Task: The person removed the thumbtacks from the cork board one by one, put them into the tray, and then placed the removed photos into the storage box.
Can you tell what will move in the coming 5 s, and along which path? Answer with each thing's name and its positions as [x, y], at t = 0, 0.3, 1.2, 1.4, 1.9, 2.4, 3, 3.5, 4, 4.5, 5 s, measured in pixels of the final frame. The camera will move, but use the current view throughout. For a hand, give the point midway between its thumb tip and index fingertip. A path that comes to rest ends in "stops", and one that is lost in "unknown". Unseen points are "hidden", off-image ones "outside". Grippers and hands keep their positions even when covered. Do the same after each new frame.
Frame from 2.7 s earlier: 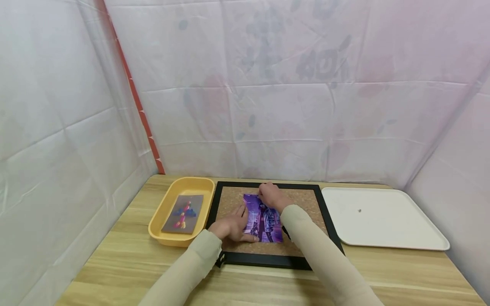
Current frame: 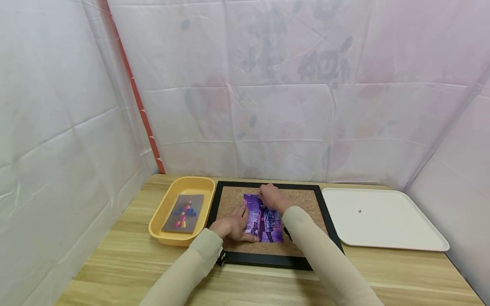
small metal thumbtack: hidden hidden hidden hidden [262, 194] [265, 191] [269, 192] [271, 196] [277, 198] [285, 198] [294, 199]
right hand: [265, 200] [264, 201] [264, 201] [265, 201] [266, 198] [268, 194] [273, 194] [275, 199] [281, 201] [290, 200] [299, 201]

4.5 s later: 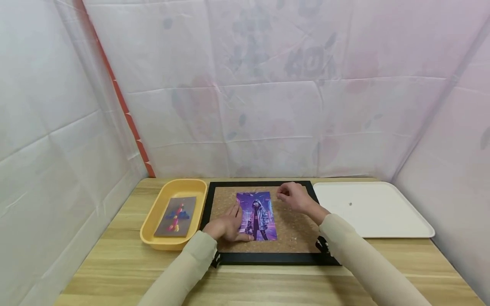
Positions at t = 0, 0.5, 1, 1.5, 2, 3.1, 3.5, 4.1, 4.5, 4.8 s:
small metal thumbtack: [278, 196] [287, 195] [295, 195] [303, 196] [311, 199] [319, 205] [324, 206] [329, 206] [334, 205] [337, 205]
right hand: [283, 197] [292, 197] [301, 196] [309, 197] [317, 200] [326, 208] [330, 209] [336, 209] [343, 207] [345, 207]

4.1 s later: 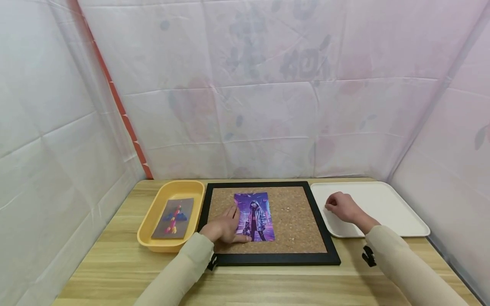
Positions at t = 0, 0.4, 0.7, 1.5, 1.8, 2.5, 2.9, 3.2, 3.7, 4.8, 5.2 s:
small metal thumbtack: [326, 207] [331, 205] [334, 205] [340, 206] [343, 207] [346, 208] stops
right hand: [333, 209] [340, 207] [342, 207] [349, 208] [352, 208] [355, 210] [357, 209] [357, 209] [357, 210] [354, 203] [346, 196]

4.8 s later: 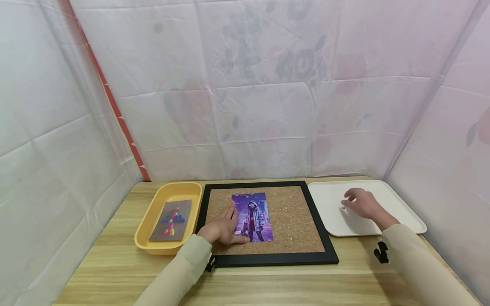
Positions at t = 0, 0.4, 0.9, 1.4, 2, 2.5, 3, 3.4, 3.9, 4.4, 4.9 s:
right hand: [352, 202] [343, 195] [327, 194] [318, 195] [306, 196] [294, 195] [286, 196] [279, 197] [272, 197] [270, 203] [271, 211]

